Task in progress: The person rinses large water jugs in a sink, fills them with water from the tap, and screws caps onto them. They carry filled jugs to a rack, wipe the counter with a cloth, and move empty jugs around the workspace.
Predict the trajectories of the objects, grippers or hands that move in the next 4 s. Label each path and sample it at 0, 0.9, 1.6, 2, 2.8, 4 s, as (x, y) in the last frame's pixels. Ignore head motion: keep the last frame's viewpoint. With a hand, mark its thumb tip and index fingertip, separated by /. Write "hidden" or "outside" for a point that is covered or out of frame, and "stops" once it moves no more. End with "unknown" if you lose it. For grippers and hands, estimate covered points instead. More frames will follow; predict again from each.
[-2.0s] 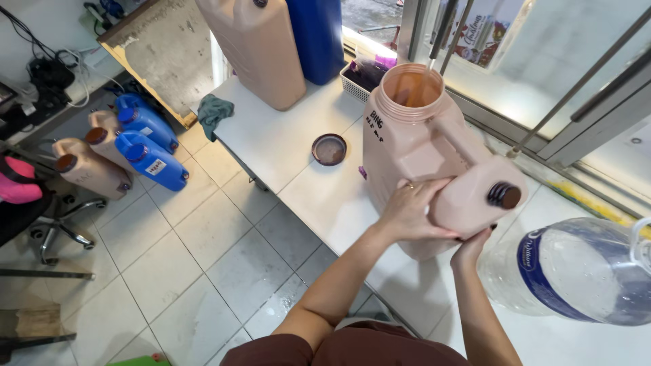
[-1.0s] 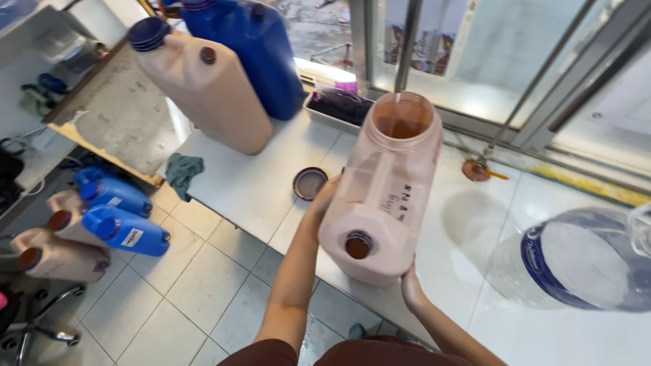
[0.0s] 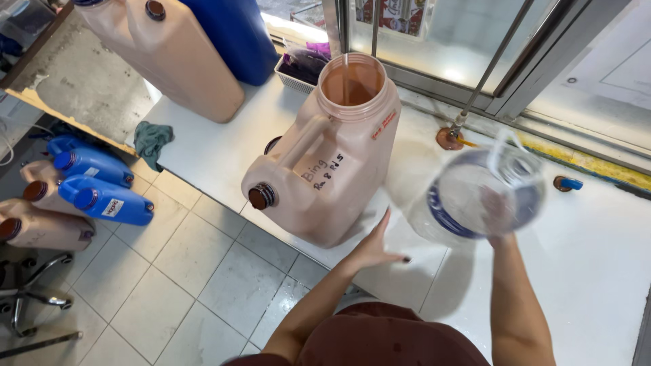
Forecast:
clear plastic bottle with blue label: (478, 195) (445, 169) (449, 173) (436, 189) stops
left hand: (405, 261)/(386, 206) (431, 213)/(393, 173) (412, 224)/(393, 203) (401, 246)/(413, 240) (451, 302)/(446, 277) outside
right hand: (505, 188)/(486, 181) (471, 137)/(475, 137) (497, 150)/(517, 137) (521, 300)/(532, 286) outside unknown

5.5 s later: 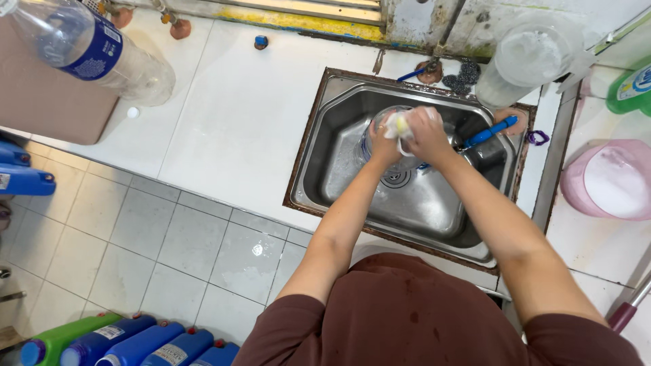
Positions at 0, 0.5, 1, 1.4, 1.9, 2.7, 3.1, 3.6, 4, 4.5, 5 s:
clear plastic bottle with blue label: (389, 140) (382, 133) (349, 138) (369, 144) (365, 134) (349, 120) (348, 113) (349, 108) (363, 113) (379, 117) (369, 103)
yellow sponge: (401, 125) (395, 114) (602, 171) (346, 154) (349, 123) (350, 120) (329, 122) (346, 145) (391, 94) (549, 137) (598, 172)
white bottle cap: hidden hidden hidden (318, 169) (311, 163) (314, 127) hidden hidden hidden hidden hidden
left hand: (423, 140)/(414, 107) (404, 133)/(388, 92) (329, 142)/(328, 126) (318, 179)/(313, 163) (316, 170)/(311, 154) (320, 124)/(307, 134) (308, 105)/(301, 120) (326, 95)/(319, 114) (372, 98)/(354, 113) (389, 100)/(377, 82) (397, 101)/(401, 92)
right hand: (406, 134)/(402, 111) (391, 112)/(395, 88) (571, 163)/(582, 155) (348, 169)/(344, 152) (350, 127)/(348, 118) (346, 136)/(356, 118) (330, 136)/(328, 116) (347, 130)/(329, 133) (394, 92)/(401, 88) (547, 135)/(587, 131) (403, 84)/(387, 45)

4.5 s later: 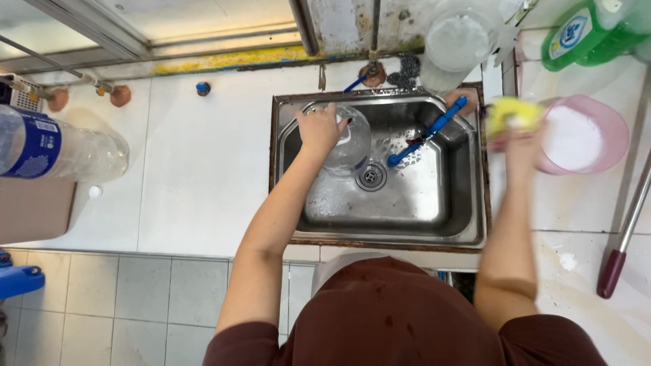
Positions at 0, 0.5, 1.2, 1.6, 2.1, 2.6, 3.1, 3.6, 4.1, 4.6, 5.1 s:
clear plastic bottle with blue label: (344, 140) (339, 128) (343, 142) (347, 156) (351, 142) (339, 138) (344, 166) (350, 167) (350, 152) (279, 120) (321, 158)
yellow sponge: (512, 117) (562, 140) stops
left hand: (349, 118)/(333, 103) (357, 117)/(359, 107) (361, 105)/(361, 104) (364, 127)/(363, 108) (365, 109)/(360, 85) (359, 124)/(357, 113) (369, 85)/(377, 80) (381, 68)/(379, 83) (373, 140)/(341, 106) (221, 91)/(215, 98) (322, 121)/(301, 119)
right hand: (509, 114)/(545, 100) (358, 98)/(332, 66) (324, 88)/(326, 83) (313, 83)/(336, 93) (376, 114)/(378, 73) (326, 129)/(342, 98) (348, 150)/(335, 124) (315, 119)/(317, 110) (301, 150)/(308, 142) (320, 91)/(314, 79) (319, 115)/(312, 116)

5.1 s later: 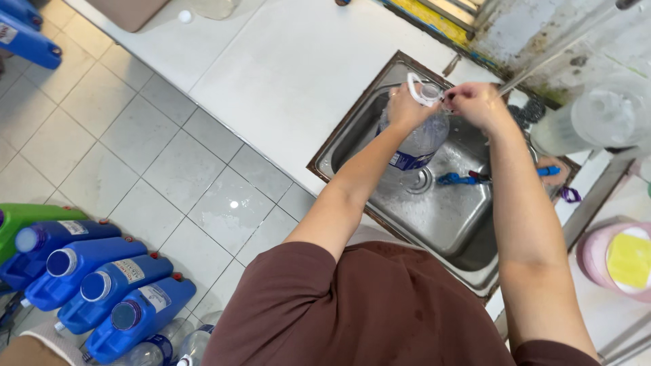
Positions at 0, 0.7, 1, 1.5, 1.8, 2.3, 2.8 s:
clear plastic bottle with blue label: (415, 132) (432, 154) (431, 155) (392, 82) (384, 92) (426, 145) (436, 144)
white bottle cap: hidden hidden hidden (331, 34) (299, 56) hidden hidden
left hand: (446, 101)/(425, 87) (464, 137)/(452, 104) (448, 153)/(450, 108) (359, 25)/(354, 24) (328, 42)/(319, 38) (451, 130)/(444, 102) (454, 146)/(445, 119)
right hand: (450, 94)/(441, 91) (434, 102)/(440, 72) (445, 143)/(426, 135) (449, 87)/(457, 75) (464, 111)/(438, 115) (449, 89)/(446, 91) (453, 109)/(442, 62)

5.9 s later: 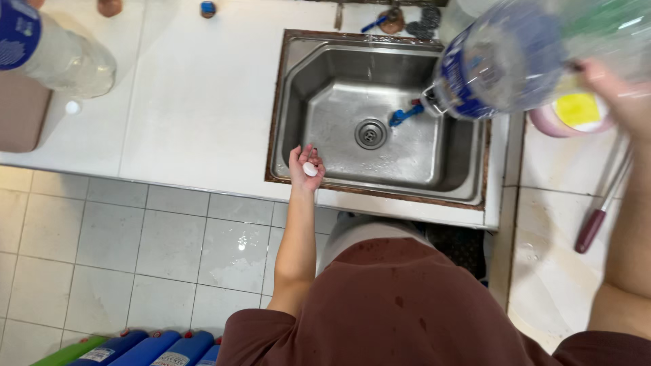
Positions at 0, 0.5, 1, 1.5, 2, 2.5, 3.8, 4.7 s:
clear plastic bottle with blue label: (519, 59) (431, 74) (409, 78) (403, 84) (399, 85) (400, 83) hidden (376, 48)
white bottle cap: (310, 169) (266, 191) (272, 180) (265, 185) (266, 192) (272, 199) (449, 122) (353, 160)
left hand: (299, 140)/(309, 140) (248, 165)/(258, 161) (253, 159)/(261, 159) (247, 164)/(254, 165) (248, 171)/(255, 170) (257, 173)/(262, 172) (447, 68)/(481, 88) (332, 121)/(367, 133)
right hand: (540, 87)/(586, 37) (423, 107)/(439, 72) (406, 91)/(425, 59) (406, 98)/(417, 67) (406, 100)/(418, 69) (395, 116)/(407, 75) unknown

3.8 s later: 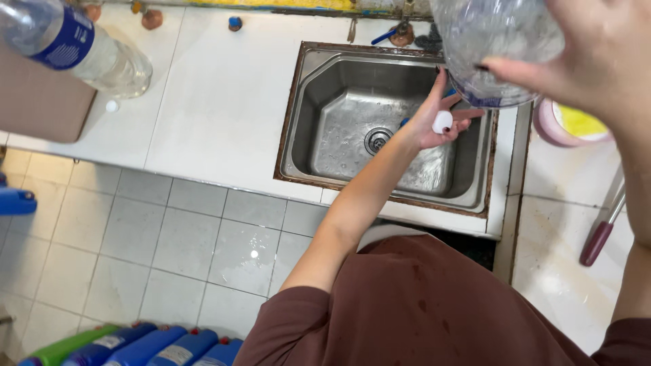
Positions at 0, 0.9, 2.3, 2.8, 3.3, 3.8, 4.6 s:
tan jerrycan marked Bing: (39, 100) (39, 100) (39, 100) (39, 100) (39, 100) (39, 100) outside
clear plastic bottle with blue label: hidden (374, 58) (97, 24) (82, 26) stops
white bottle cap: (442, 122) (354, 159) (97, 57) (61, 70) outside outside hidden
left hand: (438, 71)/(474, 91) (335, 121)/(369, 134) (99, 56)/(67, 32) (32, 41)/(52, 28) outside/(4, 63) outside/(6, 178) outside

